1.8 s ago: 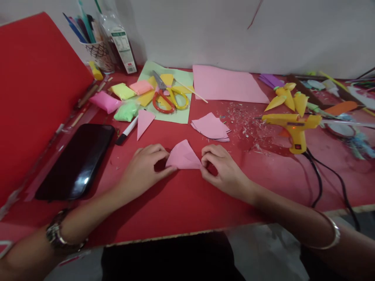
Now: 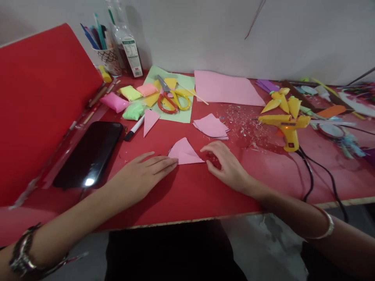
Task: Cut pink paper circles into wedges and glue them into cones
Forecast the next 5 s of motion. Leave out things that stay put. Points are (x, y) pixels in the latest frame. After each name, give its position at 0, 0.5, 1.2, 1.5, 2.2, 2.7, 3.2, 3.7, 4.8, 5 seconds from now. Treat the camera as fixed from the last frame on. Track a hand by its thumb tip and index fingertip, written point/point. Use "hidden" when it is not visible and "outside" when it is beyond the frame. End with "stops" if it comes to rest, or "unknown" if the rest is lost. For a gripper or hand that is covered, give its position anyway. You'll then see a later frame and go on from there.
pink paper wedge: (185, 152) (186, 149) (184, 153) (187, 161) (192, 171) (191, 172) (190, 171) (190, 169) (187, 170) (187, 170)
left hand: (154, 171)/(175, 166) (190, 192)/(191, 162) (166, 198)/(167, 165) (156, 178)/(168, 171) (183, 172)/(180, 169) (179, 189)/(181, 174) (185, 191)/(185, 175) (183, 181)/(179, 183) (177, 181)/(164, 189) (176, 181)/(165, 189)
right hand: (210, 161)/(199, 157) (209, 168)/(194, 165) (213, 175)/(199, 167) (218, 174)/(201, 157) (193, 184)/(183, 164) (199, 190)/(182, 162) (202, 176)/(199, 177) (197, 175)/(197, 178) (190, 166)/(195, 171) (191, 165)/(195, 171)

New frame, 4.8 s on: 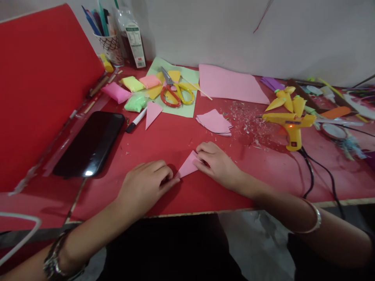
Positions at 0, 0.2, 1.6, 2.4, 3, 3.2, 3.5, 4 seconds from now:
left hand: (178, 175)/(165, 183) (178, 175)/(166, 182) (176, 173)/(189, 169) (170, 177)/(188, 167) (171, 178)/(191, 165) (172, 178)/(191, 162) (173, 174)/(189, 154) (173, 174)/(189, 161)
right hand: (192, 160)/(197, 166) (193, 160)/(196, 166) (193, 159)/(197, 166) (189, 188)/(179, 173) (210, 185)/(200, 167) (213, 183)/(203, 165) (199, 174)/(191, 152) (201, 167)/(192, 169)

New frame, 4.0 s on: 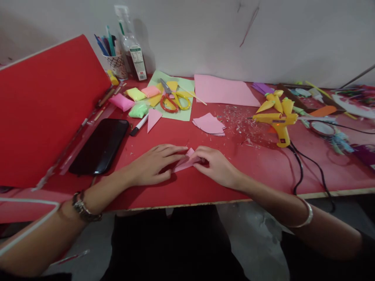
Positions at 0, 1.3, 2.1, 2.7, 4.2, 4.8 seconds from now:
yellow hot glue gun: (278, 123) hidden (224, 151) (221, 154) (228, 143) (232, 137)
left hand: (172, 170)/(187, 159) (179, 178)/(190, 168) (176, 172)/(185, 163) stops

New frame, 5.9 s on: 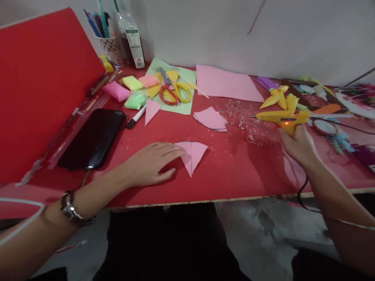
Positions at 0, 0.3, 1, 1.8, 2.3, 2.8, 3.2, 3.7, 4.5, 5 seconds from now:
left hand: (173, 168)/(184, 155) (174, 167)/(184, 157) (173, 166)/(184, 155) (174, 169)/(182, 157) (171, 161)/(177, 149) (172, 157)/(184, 155) (170, 153)/(179, 154) (174, 166)/(180, 165) (176, 168)/(183, 168) (175, 168)/(183, 169)
right hand: (279, 129)/(279, 123) (274, 134)/(280, 135) (215, 154)/(213, 135) (196, 148)/(196, 145) (192, 149)/(195, 144) (189, 151)/(189, 152) (189, 152)/(189, 153) (189, 161)/(188, 153) (186, 170)/(188, 153) (188, 171)/(183, 155)

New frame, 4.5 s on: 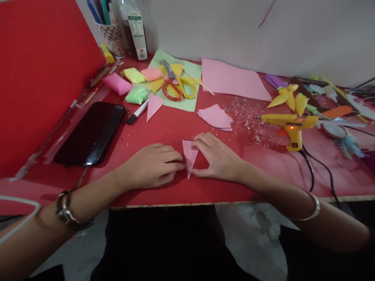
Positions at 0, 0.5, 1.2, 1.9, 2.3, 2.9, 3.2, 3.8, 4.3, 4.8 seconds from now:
pink paper wedge: (190, 156) (189, 157) (191, 158) (190, 159) (191, 161) (186, 148) (190, 139) (200, 133) (200, 136) (200, 130)
left hand: (178, 168)/(185, 168) (177, 168)/(185, 168) (175, 163)/(185, 158) (176, 163)/(182, 160) (172, 157)/(178, 153) (183, 156)/(181, 146) (184, 147)/(190, 143) (188, 129)/(197, 124) (184, 121)/(196, 126) (189, 128)/(186, 144)
right hand: (188, 170)/(191, 152) (191, 172)/(186, 154) (200, 181)/(189, 165) (212, 180)/(207, 188) (193, 181)/(182, 151) (189, 155)/(183, 139) (195, 144)/(192, 145) (205, 124)/(207, 133) (203, 131)/(202, 134) (209, 125)/(205, 126)

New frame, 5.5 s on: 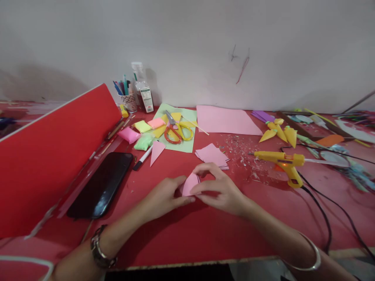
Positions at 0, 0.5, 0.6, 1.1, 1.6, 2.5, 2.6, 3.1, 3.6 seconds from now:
pink paper wedge: (190, 185) (188, 185) (190, 187) (193, 190) (199, 183) (200, 179) (200, 179) (190, 191) (190, 189)
left hand: (194, 197)/(191, 192) (195, 196)/(188, 199) (194, 197)/(186, 200) (195, 200)/(179, 202) (193, 191)/(179, 200) (191, 186)/(176, 202) (193, 189)/(177, 200) (191, 198)/(186, 193) (195, 198)/(183, 197)
right hand: (197, 192)/(191, 192) (195, 198)/(195, 186) (194, 199)/(195, 191) (191, 200)/(192, 199) (195, 191)/(192, 188) (196, 185)/(195, 189) (196, 187)/(195, 190) (190, 201)/(195, 204) (193, 197)/(195, 202)

